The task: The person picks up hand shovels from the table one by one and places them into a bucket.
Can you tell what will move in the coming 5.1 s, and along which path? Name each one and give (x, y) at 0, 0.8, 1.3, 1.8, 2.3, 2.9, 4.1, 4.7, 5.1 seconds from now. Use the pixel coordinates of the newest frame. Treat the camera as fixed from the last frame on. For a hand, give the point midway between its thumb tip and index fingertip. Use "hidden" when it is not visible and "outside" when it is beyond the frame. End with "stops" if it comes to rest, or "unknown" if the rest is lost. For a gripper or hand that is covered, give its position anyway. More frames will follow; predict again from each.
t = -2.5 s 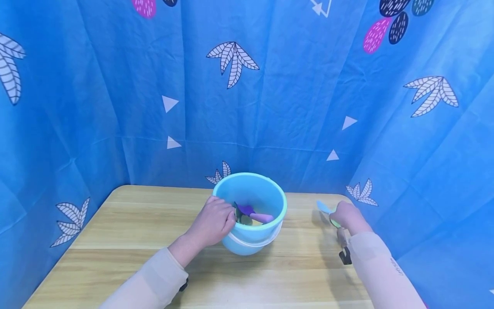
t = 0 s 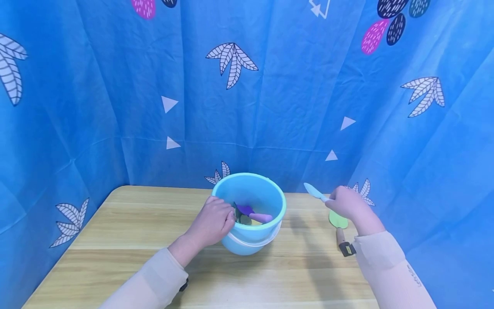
light blue hand shovel: (320, 196) (312, 191) (307, 191) (297, 191) (288, 193) (277, 196) (262, 199) (259, 199) (257, 200)
right hand: (326, 207) (318, 203) (314, 202) (305, 202) (296, 204) (282, 208) (269, 205) (264, 203) (262, 204)

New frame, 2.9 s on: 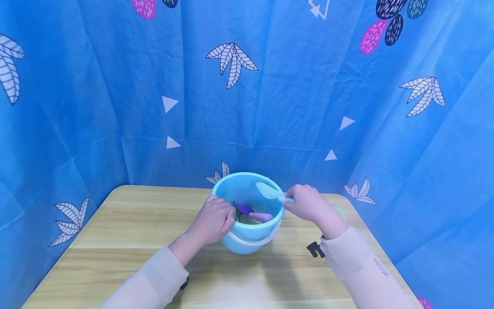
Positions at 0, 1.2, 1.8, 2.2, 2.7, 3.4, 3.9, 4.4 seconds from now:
light blue hand shovel: (276, 195) (262, 197) (258, 198) (257, 199) (257, 201) (253, 205) (251, 208) (251, 208)
right hand: (282, 207) (269, 204) (264, 202) (262, 203) (260, 205) (255, 207) stops

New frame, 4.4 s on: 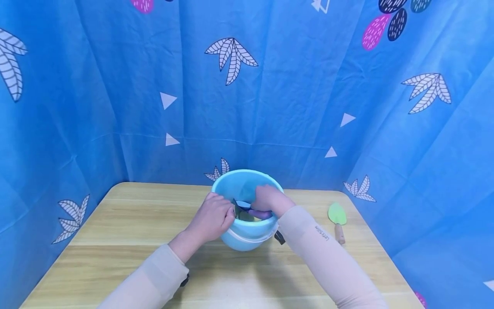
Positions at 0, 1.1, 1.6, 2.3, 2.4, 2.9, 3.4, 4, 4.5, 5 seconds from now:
right hand: (253, 208) (252, 213) (251, 215) (250, 215) (250, 214) (250, 205) (253, 199) (263, 196) (274, 193) (286, 192)

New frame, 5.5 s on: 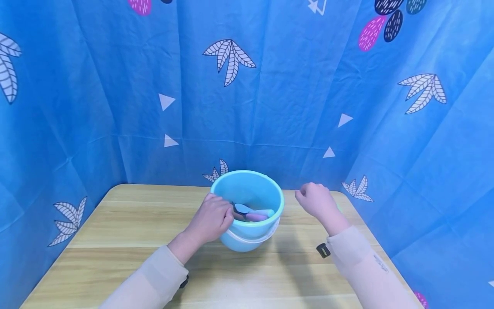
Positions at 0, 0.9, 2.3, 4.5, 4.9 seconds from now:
right hand: (300, 197) (321, 207) (331, 218) (334, 237) (334, 235)

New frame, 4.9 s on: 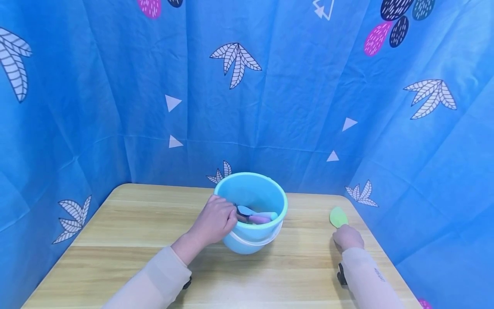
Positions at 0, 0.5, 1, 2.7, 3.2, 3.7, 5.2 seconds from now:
green shovel with wooden handle: (343, 227) (343, 228) (344, 227) (346, 225) (349, 223) (350, 220) (345, 207)
right hand: (337, 240) (338, 240) (341, 239) (340, 222) (349, 226) (352, 220) (347, 211)

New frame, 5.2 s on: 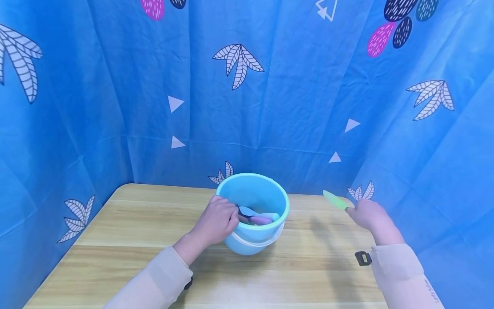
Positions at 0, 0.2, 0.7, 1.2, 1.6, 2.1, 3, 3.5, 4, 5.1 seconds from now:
green shovel with wooden handle: (347, 209) (346, 207) (340, 204) (332, 202) (324, 200) (314, 200) (297, 202) (290, 201) (286, 202) (276, 200)
right hand: (349, 212) (348, 213) (342, 211) (335, 208) (324, 209) (315, 208) (300, 209) (293, 209) (289, 208) (278, 205)

